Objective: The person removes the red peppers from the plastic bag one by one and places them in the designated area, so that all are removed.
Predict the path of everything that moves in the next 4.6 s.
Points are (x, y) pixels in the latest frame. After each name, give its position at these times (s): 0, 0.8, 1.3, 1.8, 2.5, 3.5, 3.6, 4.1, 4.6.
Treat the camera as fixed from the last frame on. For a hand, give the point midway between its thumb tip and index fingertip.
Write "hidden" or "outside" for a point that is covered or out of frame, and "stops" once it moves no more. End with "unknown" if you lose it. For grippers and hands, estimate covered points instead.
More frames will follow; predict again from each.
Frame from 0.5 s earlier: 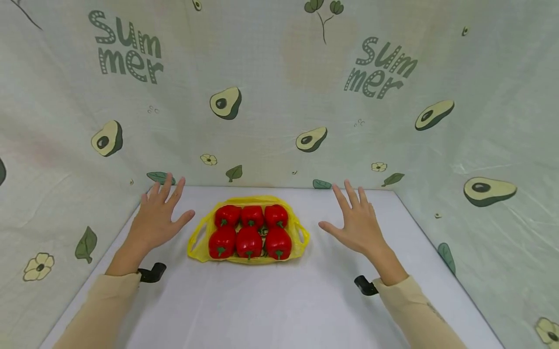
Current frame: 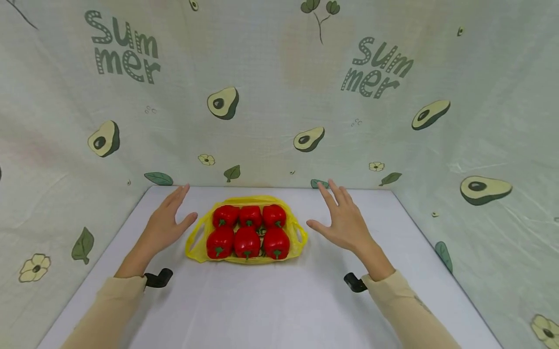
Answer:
left hand: (190, 202) (202, 217) (205, 223) (209, 227) (209, 230) stops
right hand: (316, 204) (296, 215) (285, 221) (277, 230) (274, 236) (273, 245) (274, 245) (274, 245) (275, 240)

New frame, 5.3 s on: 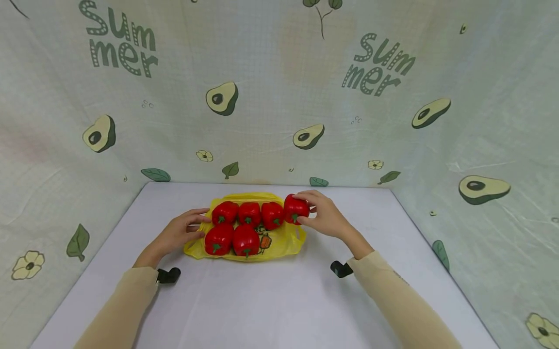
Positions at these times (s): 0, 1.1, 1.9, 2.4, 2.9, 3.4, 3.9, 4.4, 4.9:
red bell pepper: (296, 208) (310, 209) stops
right hand: (296, 210) (311, 209) (314, 207) (314, 208) (314, 204) (297, 200) (277, 207) (260, 220) (250, 230)

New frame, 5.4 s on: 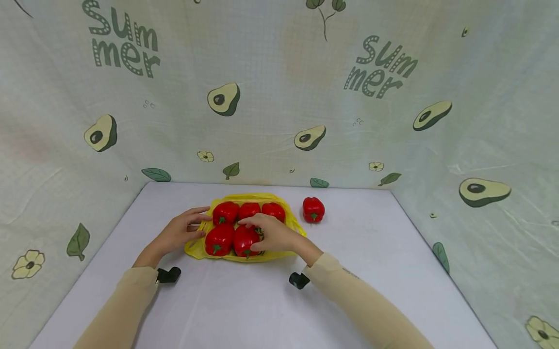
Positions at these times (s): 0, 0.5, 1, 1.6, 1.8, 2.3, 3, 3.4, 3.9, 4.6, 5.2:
red bell pepper: (246, 241) (247, 245) (249, 242) (252, 240) (259, 233) (289, 215) (331, 200) (340, 204) (344, 208) (341, 213) (343, 214)

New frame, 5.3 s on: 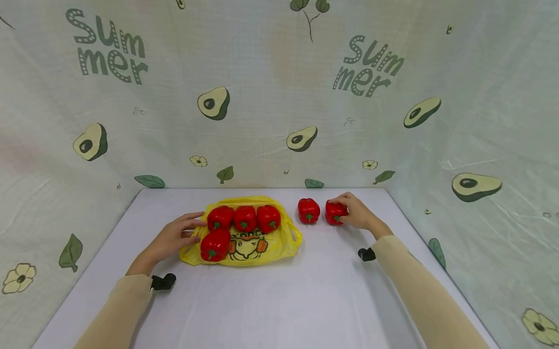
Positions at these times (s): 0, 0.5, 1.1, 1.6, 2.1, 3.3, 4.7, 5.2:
right hand: (337, 211) (334, 208) (307, 205) (277, 211) (251, 220) (220, 242) (210, 249) (217, 248)

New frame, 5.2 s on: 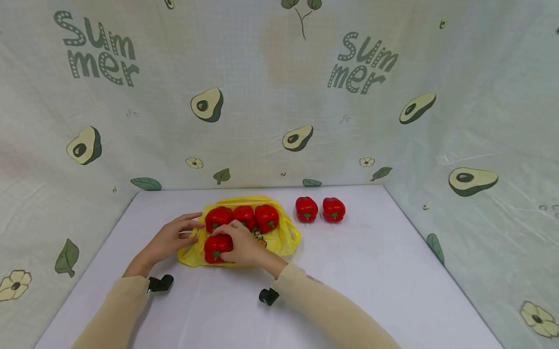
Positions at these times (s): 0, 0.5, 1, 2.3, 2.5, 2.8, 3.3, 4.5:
red bell pepper: (218, 248) (246, 231) (281, 214) (356, 203) (357, 203) (361, 207) (364, 212) (366, 213)
right hand: (214, 249) (243, 231) (281, 213) (360, 202) (361, 203) (365, 205) (367, 212) (371, 212)

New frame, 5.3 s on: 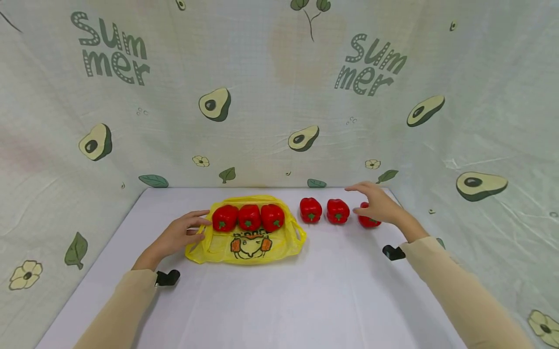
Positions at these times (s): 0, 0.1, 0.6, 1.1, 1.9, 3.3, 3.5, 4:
right hand: (353, 201) (346, 201) (304, 209) (277, 211) (272, 218) (269, 226) (269, 224) (277, 218)

